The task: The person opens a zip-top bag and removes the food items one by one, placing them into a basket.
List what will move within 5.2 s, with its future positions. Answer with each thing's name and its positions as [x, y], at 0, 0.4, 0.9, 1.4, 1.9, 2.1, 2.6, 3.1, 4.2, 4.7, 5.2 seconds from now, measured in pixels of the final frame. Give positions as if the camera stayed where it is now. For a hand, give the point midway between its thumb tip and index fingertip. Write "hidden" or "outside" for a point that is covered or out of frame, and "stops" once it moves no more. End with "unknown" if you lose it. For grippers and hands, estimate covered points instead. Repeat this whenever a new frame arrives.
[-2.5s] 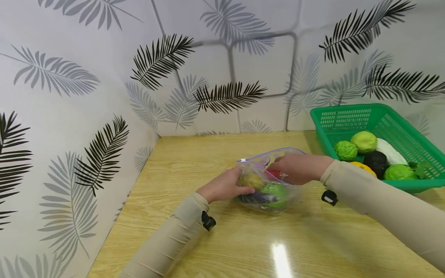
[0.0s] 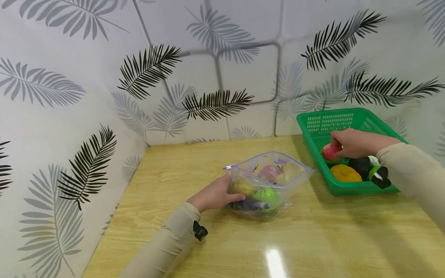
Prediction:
round green cabbage: [266, 199] [266, 199] [266, 199] [266, 199] [266, 199] [266, 199] [263, 196] [271, 173] hidden [338, 146] [338, 146]
right hand: [325, 152] [321, 157] [310, 150] [275, 172] [264, 184] [264, 189] [262, 191] [269, 170] unknown

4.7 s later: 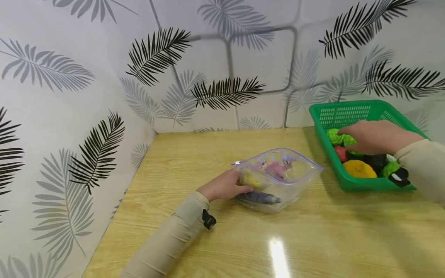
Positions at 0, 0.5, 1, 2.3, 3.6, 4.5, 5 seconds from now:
yellow potato: [253, 181] [253, 181] [253, 181] [269, 173] [355, 150] [357, 150] [359, 149]
left hand: [248, 185] [245, 185] [251, 182] [254, 178] [248, 184] [252, 179] [250, 183]
right hand: [334, 143] [284, 165] [264, 173] [269, 171] [349, 146] [309, 154] [272, 173]

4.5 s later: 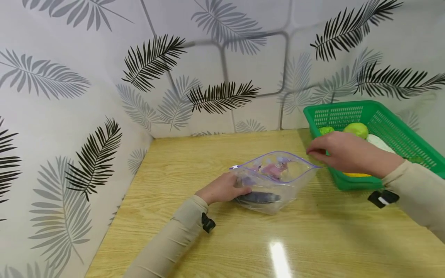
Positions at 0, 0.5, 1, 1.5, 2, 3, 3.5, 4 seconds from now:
clear zip-top bag: [271, 181] [265, 183] [266, 183] [266, 184] [265, 182] [266, 177] [265, 178] [264, 173]
long dark purple eggplant: [259, 197] [259, 197] [259, 197] [257, 201] [253, 190] [359, 123] [378, 130] hidden
left hand: [249, 181] [247, 185] [251, 182] [251, 180] [247, 176] [245, 176] [245, 176] [242, 173]
right hand: [303, 155] [269, 175] [270, 183] [266, 194] [263, 180] [373, 115] [385, 133] unknown

